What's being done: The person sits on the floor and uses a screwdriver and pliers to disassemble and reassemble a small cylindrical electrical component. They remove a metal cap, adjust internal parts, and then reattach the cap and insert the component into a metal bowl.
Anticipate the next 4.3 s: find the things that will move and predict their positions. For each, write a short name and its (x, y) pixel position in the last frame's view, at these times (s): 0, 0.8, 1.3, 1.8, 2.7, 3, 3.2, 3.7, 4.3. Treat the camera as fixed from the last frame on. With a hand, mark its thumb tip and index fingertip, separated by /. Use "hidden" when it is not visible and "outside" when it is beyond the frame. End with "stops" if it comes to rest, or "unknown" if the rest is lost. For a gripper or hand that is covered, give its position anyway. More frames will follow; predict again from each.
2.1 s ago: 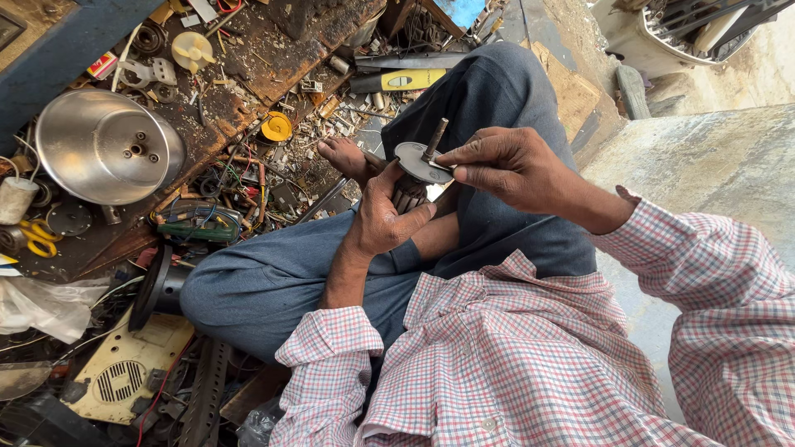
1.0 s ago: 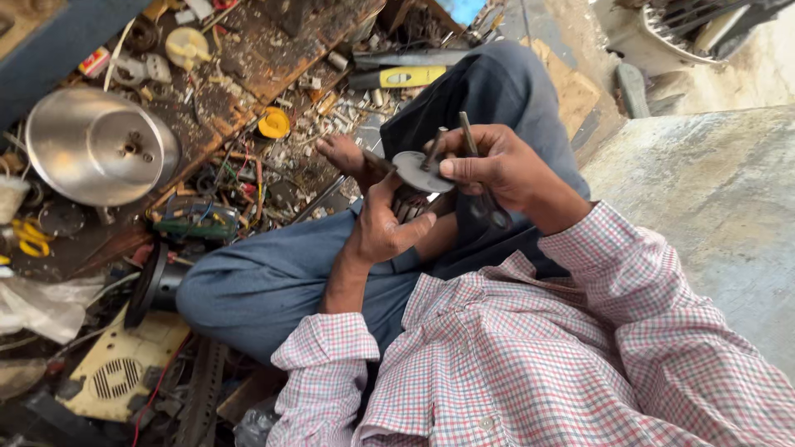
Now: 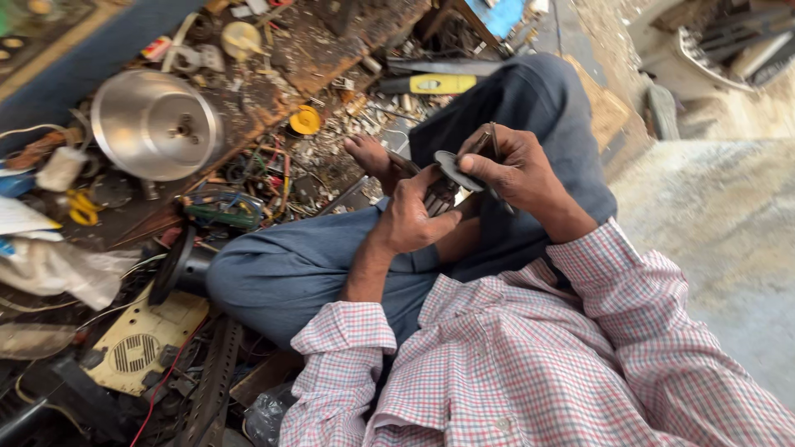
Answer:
motor rotor with grey disc and shaft: (456, 174) (328, 128) (375, 121) (392, 145) (393, 141) (394, 139) (394, 141) (395, 159) (370, 163)
large dark metal scissors: (493, 168) (349, 24) (342, 14) stops
left hand: (453, 215)/(457, 178) (364, 157)/(348, 131) (396, 144)/(381, 133) (400, 159)/(403, 163) (392, 157)/(394, 163) (392, 152)/(391, 154) (391, 161)/(394, 154) (389, 171)/(395, 158) (404, 163)/(387, 145)
right hand: (467, 162)/(466, 161) outside (396, 4)/(390, 31) (426, 172)/(429, 165) (422, 173)/(423, 161) (421, 169)/(419, 154) (422, 167)/(421, 155) (416, 164)/(417, 158) (484, 137)/(495, 101)

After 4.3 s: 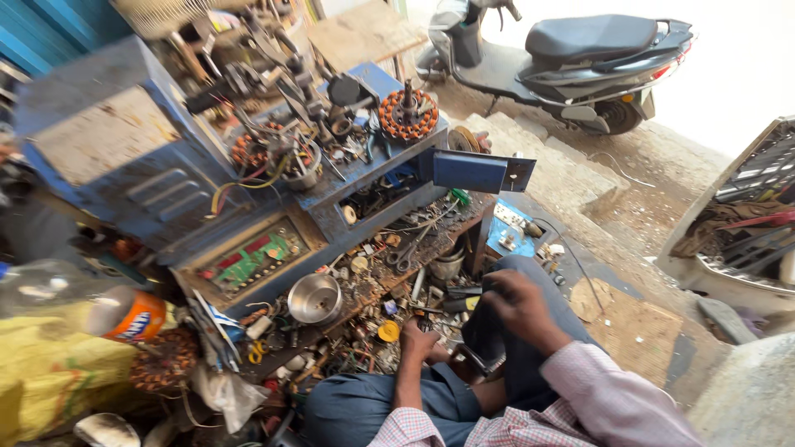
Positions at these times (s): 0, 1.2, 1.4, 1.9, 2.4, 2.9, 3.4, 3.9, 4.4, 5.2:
motor rotor with grey disc and shaft: (422, 323) (431, 359) (450, 297) (482, 277) (429, 280) (430, 311) (438, 301) (422, 291) (447, 284) (451, 272)
left hand: (443, 321)/(433, 312) (441, 365)/(442, 349) (464, 311)/(464, 298) (499, 294)/(495, 281) (433, 299)/(420, 283) (431, 335)/(418, 325) (448, 320)/(431, 311) (448, 310)/(420, 296) (394, 306)/(384, 296) (303, 321)/(288, 312)
right hand: (481, 292)/(482, 272) (460, 314)/(448, 308) (437, 315)/(424, 311) (552, 282)/(536, 280) (437, 267)/(443, 270) (433, 301)/(436, 305) (441, 290)/(451, 294) (439, 285)/(432, 282) stops

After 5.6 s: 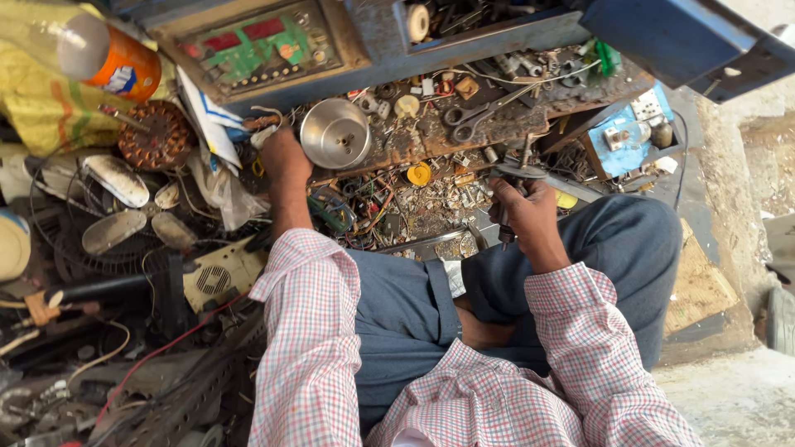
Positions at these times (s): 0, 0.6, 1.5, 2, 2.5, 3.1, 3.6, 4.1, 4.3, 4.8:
motor rotor with grey disc and shaft: (520, 174) (510, 179) (509, 177) (492, 190) (489, 202) (490, 206) (494, 199) (487, 197) (493, 194) (503, 191)
thin small metal blade tool: hidden hidden (445, 79) (478, 193) (475, 205) (484, 201) (480, 199) (473, 188) (418, 161) (426, 165)
left hand: (299, 124)/(296, 125) (443, 98)/(447, 93) (455, 75)/(452, 69) (463, 200)/(469, 191) (468, 203)/(465, 202) (477, 203)/(475, 203) (471, 204)/(478, 194) (466, 191)/(471, 185) (423, 170)/(428, 170) (427, 176)/(428, 171)
right hand: (495, 180)/(494, 183) (484, 186)/(488, 188) (483, 186)/(486, 186) (475, 205)/(481, 195) (466, 231)/(490, 209) (470, 238)/(484, 226) (467, 232)/(484, 203) (464, 222)/(478, 205) (471, 217)/(480, 203) (476, 213)/(479, 209)

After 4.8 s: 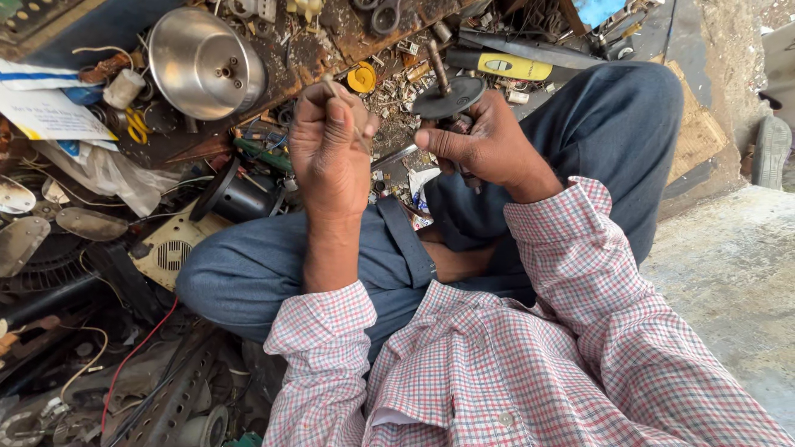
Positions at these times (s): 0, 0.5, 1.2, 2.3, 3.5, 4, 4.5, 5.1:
motor rotor with grey disc and shaft: (450, 99) (457, 90) (452, 92) (457, 89) (442, 120) (436, 121) (469, 76) (453, 87)
thin small metal blade tool: (333, 91) (434, 96) (435, 103) (444, 93) (398, 115) (396, 100) (345, 68) (285, 31)
left hand: (338, 107)/(339, 97) (420, 128)/(424, 98) (426, 129)/(428, 100) (435, 121)/(436, 97) (429, 131)/(429, 103) (434, 120)/(427, 111) (346, 74)/(323, 35) (338, 58)/(298, 8)
right hand: (419, 138)/(423, 130) (433, 116)/(439, 108) (433, 118)/(447, 112) (444, 117)/(457, 95) (415, 156)/(414, 124) (419, 150)/(411, 107) (435, 103)/(444, 90) (420, 113)/(433, 97)

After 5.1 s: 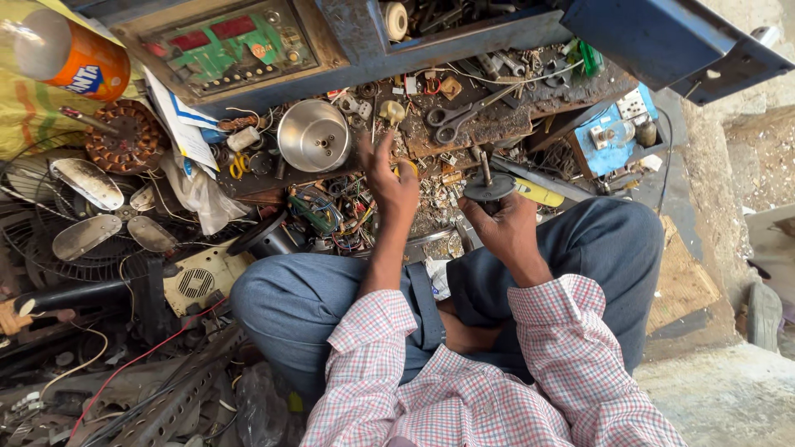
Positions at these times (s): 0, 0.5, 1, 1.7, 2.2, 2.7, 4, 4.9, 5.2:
motor rotor with grey disc and shaft: (488, 189) (437, 205) (442, 207) (449, 219) (457, 202) (450, 214) (446, 203) (442, 204) (433, 200)
green and yellow handled screwdriver: (589, 57) (589, 57) (589, 57) (589, 57) (589, 57) (589, 57) (594, 49) outside (610, 282)
left hand: (406, 152)/(389, 115) (467, 246)/(447, 195) (422, 229)/(418, 217) (427, 233)/(427, 218) (432, 212)/(432, 210) (431, 234)/(428, 220) (442, 226)/(430, 212) (458, 233)/(453, 216) (454, 228)/(448, 216)
right hand: (460, 202)/(471, 193) (438, 263)/(429, 223) (475, 197)/(471, 194) (455, 209)/(454, 205) (466, 201)/(465, 200) (460, 217)/(459, 205) (584, 26)/(602, 7) (735, 426)/(739, 387) (589, 306)/(606, 277)

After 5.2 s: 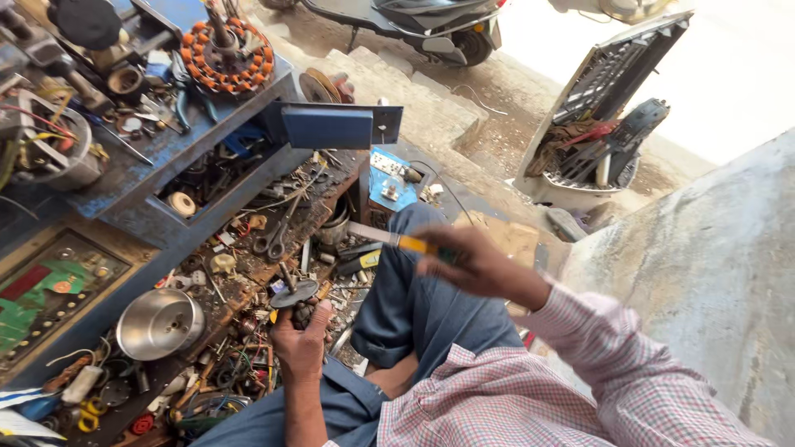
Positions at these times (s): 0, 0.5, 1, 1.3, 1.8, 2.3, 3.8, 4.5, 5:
motor rotor with grey disc and shaft: (296, 297) (340, 306) (340, 304) (339, 305) (339, 303) (320, 308) (350, 307) (361, 311) (362, 312)
green and yellow handled screwdriver: (416, 246) (406, 305) (410, 314) (417, 319) (407, 322) (419, 333) (406, 325) (422, 318) (426, 313)
left hand: (325, 304)/(316, 300) (357, 316)/(338, 299) (357, 312)/(341, 301) (356, 313)/(338, 302) (353, 315)/(336, 305) (341, 309)/(325, 301) (369, 318)/(354, 310) (383, 335)/(373, 315) (385, 337)/(376, 315)
right hand: (418, 268)/(413, 246) (429, 316)/(402, 297) (427, 326)/(407, 317) (430, 328)/(414, 326) (419, 329)/(402, 332) (424, 334)/(411, 333) (411, 326)/(412, 354) (429, 321)/(435, 344) (430, 314)/(446, 338)

